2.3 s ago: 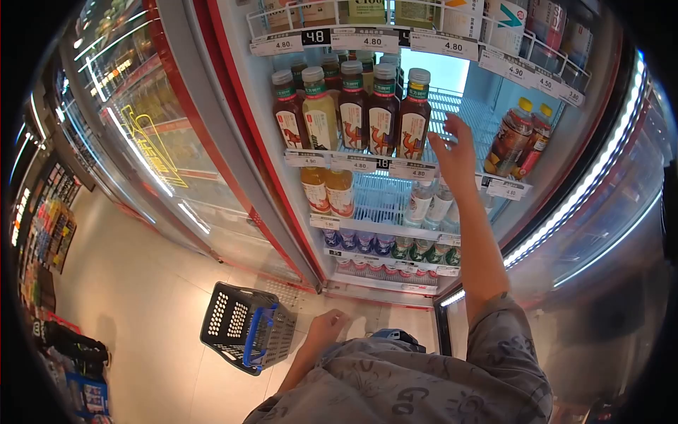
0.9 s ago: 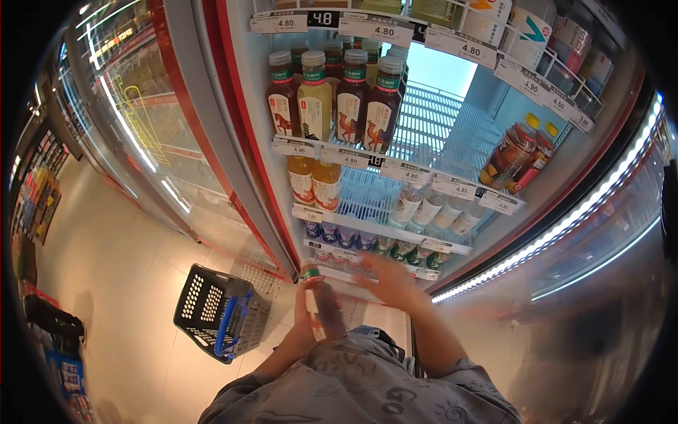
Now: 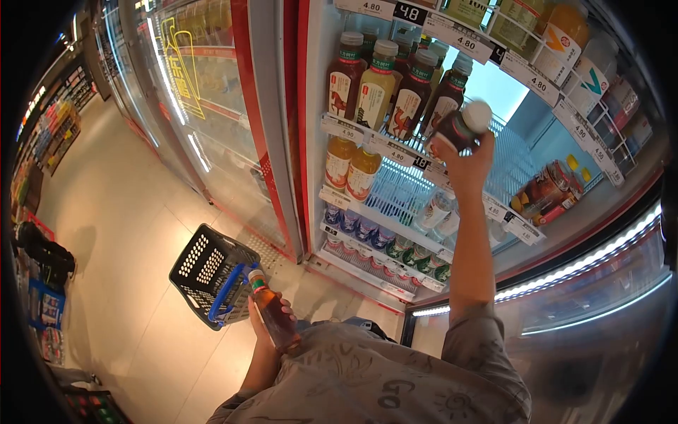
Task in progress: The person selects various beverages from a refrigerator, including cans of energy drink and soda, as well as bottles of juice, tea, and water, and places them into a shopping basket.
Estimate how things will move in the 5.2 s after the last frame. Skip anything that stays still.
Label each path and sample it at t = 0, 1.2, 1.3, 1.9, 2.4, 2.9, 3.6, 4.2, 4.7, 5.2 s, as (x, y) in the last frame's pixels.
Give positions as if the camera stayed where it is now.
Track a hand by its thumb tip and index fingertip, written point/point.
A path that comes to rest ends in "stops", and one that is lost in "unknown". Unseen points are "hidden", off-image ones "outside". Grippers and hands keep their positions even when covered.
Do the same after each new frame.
dark tea bottle with camel label: (274, 313) (319, 314) (321, 315) (335, 311) (312, 308) (282, 292) (172, 310) (153, 334) (163, 289) (176, 298)
dark tea bottle with camel label: (458, 129) (418, 276) (418, 273) (408, 276) (388, 281) (380, 295) (202, 282) (161, 300) (173, 262) (192, 266)
left hand: (249, 297)/(276, 293) (273, 293)/(304, 292) (275, 292)/(307, 291) (289, 285)/(325, 287) (267, 288)/(304, 286) (257, 277)/(288, 285) (186, 303)/(201, 302) (168, 343)/(173, 326) (172, 312)/(181, 293) (183, 322)/(188, 303)
right hand: (439, 137)/(472, 123) (458, 266)/(413, 242) (455, 268)/(415, 241) (416, 265)/(412, 257) (385, 283)/(394, 256) (401, 277)/(363, 272) (193, 285)/(202, 263) (159, 303)/(158, 287) (174, 251)/(170, 243) (191, 254)/(192, 247)

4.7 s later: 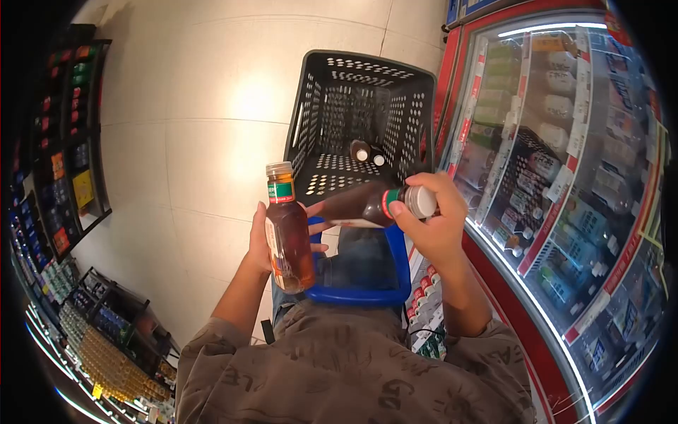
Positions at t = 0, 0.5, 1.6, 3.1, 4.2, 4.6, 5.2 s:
dark tea bottle with camel label: (287, 233) (287, 213) (275, 196) (321, 150) (344, 147) (344, 147) hidden
dark tea bottle with camel label: (366, 205) (365, 143) (344, 145) hidden (327, 146) (327, 146) hidden
left hand: (255, 199)/(305, 202) (256, 193)/(295, 190) (241, 188)/(282, 183) (323, 175)/(307, 156) (302, 225)/(302, 212) (306, 282)/(311, 274) (417, 392)/(403, 392)
right hand: (395, 202)/(411, 180) (389, 143)/(402, 127) (340, 150)/(340, 142) (315, 151)/(318, 138) (339, 161)/(345, 154) (437, 233)/(442, 221) (409, 370)/(412, 362)

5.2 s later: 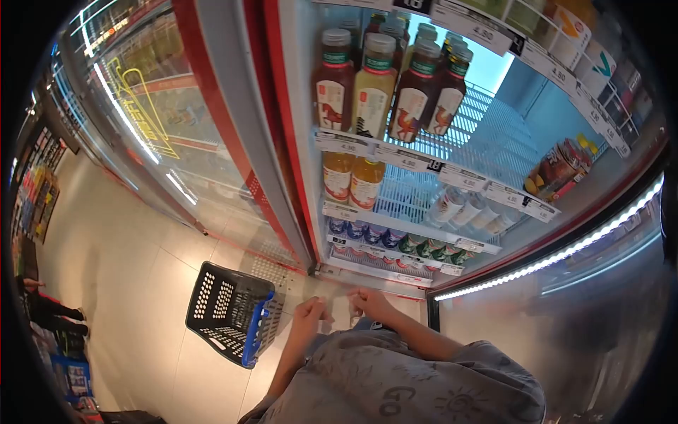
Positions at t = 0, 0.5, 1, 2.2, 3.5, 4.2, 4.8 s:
clear water bottle with white cap: (444, 207) (444, 207) (444, 207) (446, 226) (339, 313) (361, 299) (209, 345)
clear water bottle with white cap: (500, 223) (500, 223) (500, 223) (500, 223) (513, 222) (410, 304) (230, 298)
left hand: (321, 301)/(326, 315) (354, 283)/(352, 306) (324, 305)/(330, 322) (366, 307)/(365, 321) (354, 315)/(347, 304) (346, 290)/(375, 291) (184, 343)/(205, 332)
right hand: (351, 300)/(347, 297) (392, 261)/(387, 256) (422, 216)/(417, 210) (452, 233)/(465, 226) (505, 225)/(524, 217) (434, 272)/(413, 264) (209, 305)/(206, 272)

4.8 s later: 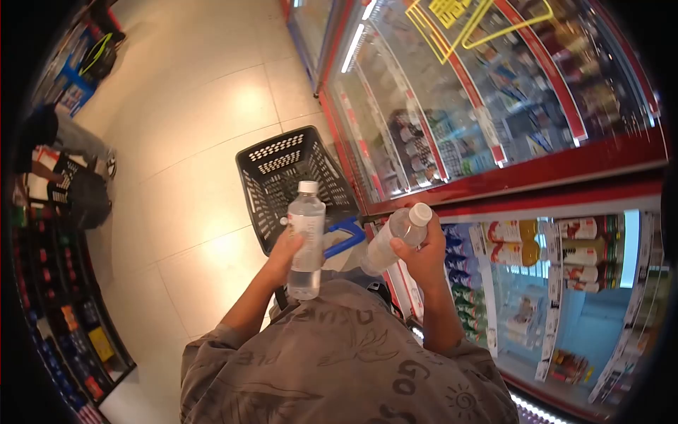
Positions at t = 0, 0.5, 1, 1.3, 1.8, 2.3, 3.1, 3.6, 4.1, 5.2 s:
clear water bottle with white cap: (305, 243) (217, 222) (259, 184) (266, 183) (262, 163) (282, 173) (297, 170) (297, 170) (297, 170) hidden
clear water bottle with white cap: (395, 240) (316, 161) (309, 194) (313, 195) (315, 195) (315, 195) (315, 195) (315, 195) (315, 195) hidden
black shopping basket with blue handle: (295, 189) (295, 189) (295, 189) (295, 189) (295, 189) (295, 189) (295, 189) (295, 182) (290, 155) (287, 152)
left hand: (299, 233)/(317, 230) (205, 243)/(222, 236) (263, 203)/(274, 213) (275, 200)/(283, 208) (291, 198)/(275, 190) (292, 210)/(285, 205) (304, 215)/(303, 214) (331, 244)/(324, 248) (302, 192)/(294, 199) (370, 304)/(369, 303)
right hand: (391, 240)/(412, 206) (316, 165)/(314, 147) (310, 197)/(305, 189) (316, 198)/(311, 192) (270, 176)/(271, 178) (293, 182)/(294, 175) (299, 199)/(300, 192) (335, 238)/(335, 233) (316, 189)/(320, 191) (393, 368)/(396, 361)

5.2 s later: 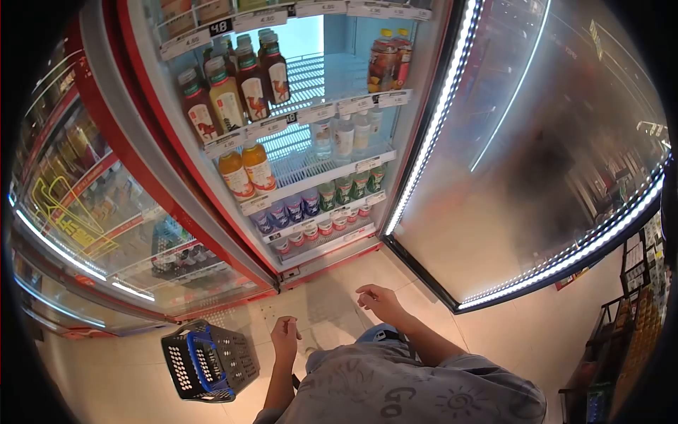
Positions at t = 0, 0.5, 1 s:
left hand: (292, 321)/(294, 321) (427, 297)/(424, 296) (486, 288)/(482, 291)
right hand: (362, 297)/(357, 292) (533, 256)/(529, 251) (601, 262)/(594, 248)

